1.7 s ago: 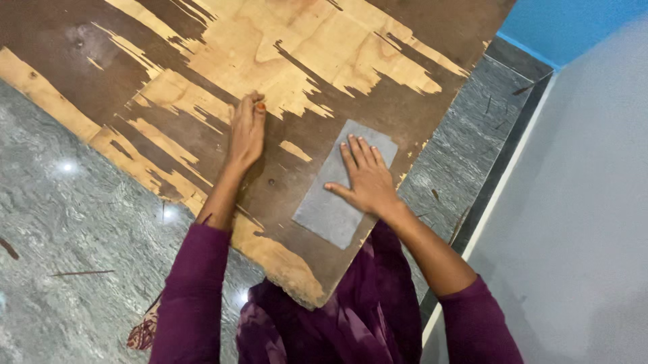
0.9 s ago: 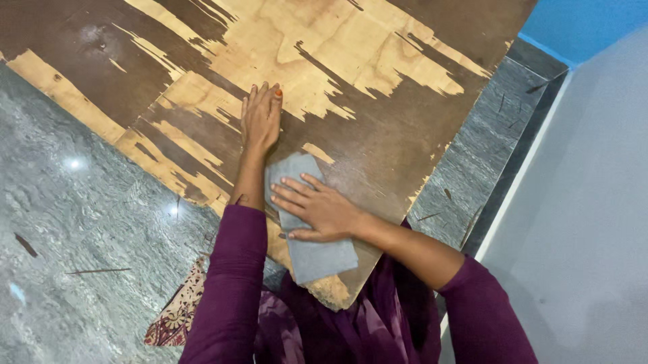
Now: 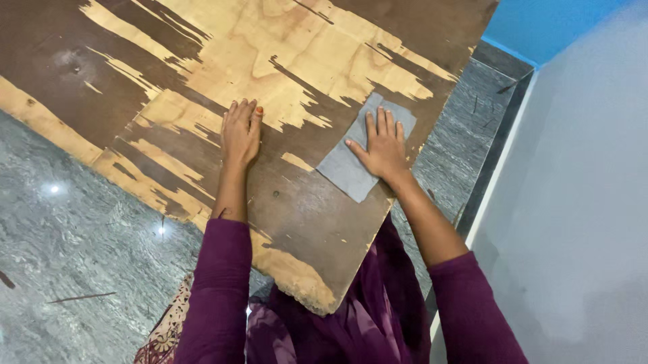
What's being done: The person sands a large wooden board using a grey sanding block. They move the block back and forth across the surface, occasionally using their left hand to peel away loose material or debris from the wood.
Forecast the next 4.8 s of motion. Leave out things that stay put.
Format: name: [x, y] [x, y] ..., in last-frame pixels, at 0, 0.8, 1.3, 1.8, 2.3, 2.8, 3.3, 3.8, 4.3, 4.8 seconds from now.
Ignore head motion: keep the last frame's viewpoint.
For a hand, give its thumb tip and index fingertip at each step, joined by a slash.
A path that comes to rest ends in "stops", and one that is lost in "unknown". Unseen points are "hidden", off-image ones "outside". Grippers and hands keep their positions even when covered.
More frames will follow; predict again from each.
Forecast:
grey sandpaper sheet: [367, 148] [323, 205] [315, 143] [341, 225] [362, 152] [358, 136] [321, 214] [265, 155] [298, 186] [330, 200]
left hand: [259, 110]/[254, 101] [336, 237]/[323, 202] [324, 168]/[313, 139] [348, 249]/[344, 215] [365, 178]/[359, 148] [354, 153]/[354, 131] [323, 245]/[323, 223] [267, 168]/[266, 149] [309, 210]/[300, 186] [342, 235]/[335, 204]
right hand: [348, 143]/[370, 113] [319, 195]/[326, 164] [306, 131]/[317, 106] [338, 210]/[358, 178] [355, 139]/[389, 116] [350, 123]/[380, 102] [315, 215]/[334, 175] [259, 140]/[277, 111] [294, 181]/[304, 146] [326, 199]/[338, 163]

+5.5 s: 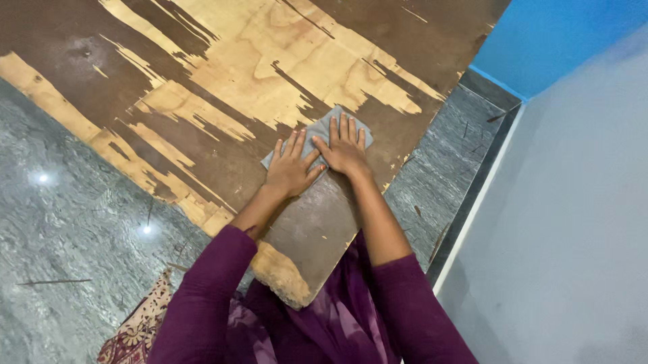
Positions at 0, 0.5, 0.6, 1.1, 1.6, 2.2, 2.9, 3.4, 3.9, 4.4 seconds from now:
grey sandpaper sheet: [317, 147] [331, 207] [333, 201] [365, 137] [359, 156] [315, 178] [305, 157] [304, 214] [250, 146] [282, 176]
left hand: [322, 168]/[318, 147] [335, 243]/[335, 215] [338, 235]/[339, 205] [369, 158]/[368, 133] [361, 179]/[361, 152] [318, 208]/[309, 170] [308, 181]/[297, 142] [302, 241]/[298, 199] [246, 143]/[234, 119] [284, 187]/[265, 154]
right hand: [314, 139]/[336, 116] [335, 210]/[355, 179] [338, 200]/[356, 172] [367, 123]/[384, 108] [361, 145]/[380, 126] [314, 174]/[335, 144] [303, 157]/[326, 126] [302, 225]/[322, 185] [244, 147]/[266, 115] [280, 185]/[298, 144]

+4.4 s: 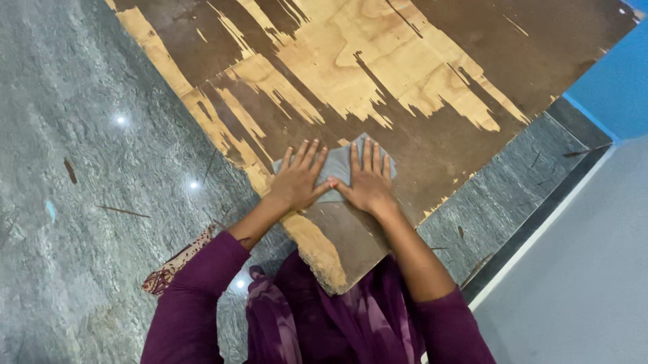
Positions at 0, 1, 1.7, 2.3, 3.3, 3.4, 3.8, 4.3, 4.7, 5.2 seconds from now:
grey sandpaper sheet: [335, 172] [371, 127] [371, 204] [429, 140] [367, 168] [367, 151] [365, 120] [359, 205] [330, 160] [315, 129]
left hand: [334, 183]/[324, 147] [372, 133]/[362, 103] [370, 225]/[373, 191] [427, 151]/[427, 125] [363, 184]/[362, 154] [363, 165]/[361, 136] [365, 133]/[358, 105] [359, 230]/[355, 194] [328, 174]/[327, 145] [319, 138]/[311, 106]
right hand: [331, 180]/[357, 143] [367, 129]/[401, 107] [371, 210]/[407, 187] [433, 133]/[464, 123] [369, 165]/[399, 144] [368, 146]/[398, 128] [366, 116]/[393, 97] [360, 209]/[381, 175] [329, 164]/[348, 134] unknown

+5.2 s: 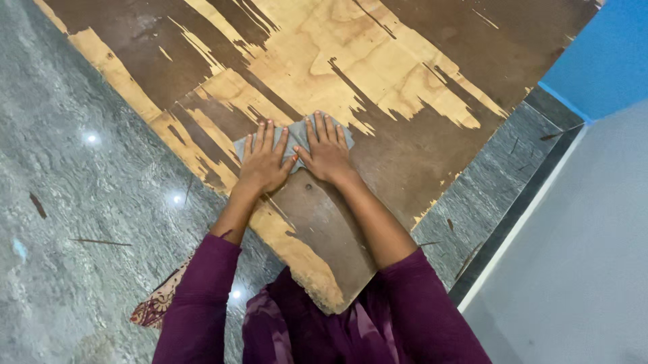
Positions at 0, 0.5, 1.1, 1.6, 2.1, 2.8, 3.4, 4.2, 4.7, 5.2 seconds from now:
grey sandpaper sheet: [294, 146] [342, 230] [361, 150] [361, 171] [358, 220] [376, 153] [384, 215] [335, 180] [368, 192] [297, 181]
left hand: [298, 154]/[286, 122] [342, 250]/[338, 215] [364, 167]/[354, 134] [364, 191]/[352, 157] [345, 190]/[331, 154] [314, 125]/[305, 100] [309, 125]/[302, 103] [305, 123]/[301, 106] [289, 106]/[293, 103] [276, 103]/[296, 105]

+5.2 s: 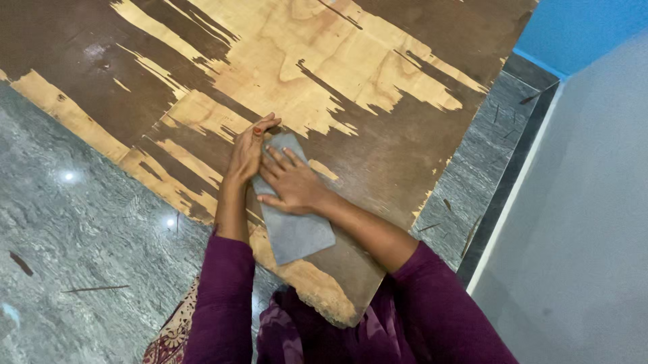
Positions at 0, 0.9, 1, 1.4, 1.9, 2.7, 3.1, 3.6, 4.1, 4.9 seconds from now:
grey sandpaper sheet: [292, 199] [332, 183] [320, 183] [316, 245] [348, 190] [341, 239] [349, 173] [305, 232] [344, 209] [376, 218]
left hand: [255, 126]/[277, 121] [272, 128]/[273, 122] [272, 127]/[273, 122] [270, 128]/[271, 121] [269, 125]/[268, 116] [260, 121]/[264, 115] stops
right hand: [260, 196]/[260, 160] [304, 177]/[303, 142] [292, 178]/[289, 143] [286, 250]/[274, 211] [322, 183]/[323, 147] [318, 238]/[315, 198] [325, 164]/[329, 130] [277, 234]/[264, 199] [322, 200]/[319, 166] [358, 201]/[379, 171]

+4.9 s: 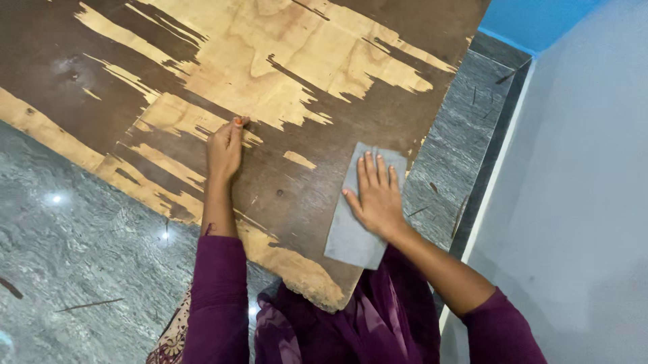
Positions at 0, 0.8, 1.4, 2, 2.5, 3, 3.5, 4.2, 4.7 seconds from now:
grey sandpaper sheet: [366, 206] [401, 122] [367, 198] [348, 139] [309, 212] [339, 179] [284, 201] [304, 227] [294, 192]
left hand: [238, 121]/[244, 119] [240, 122]/[244, 121] [245, 113]/[249, 113] [250, 109]/[252, 112] [244, 110]/[252, 110] [240, 109]/[246, 105] [238, 110]/[247, 110] [229, 110]/[248, 112] [221, 113]/[246, 111]
right hand: [346, 191]/[364, 159] [389, 99]/[412, 79] [344, 185]/[359, 150] [325, 123]/[342, 93] [283, 210]/[274, 176] [315, 168]/[318, 133] [252, 206]/[243, 171] [275, 231]/[263, 195] [264, 190]/[260, 153]

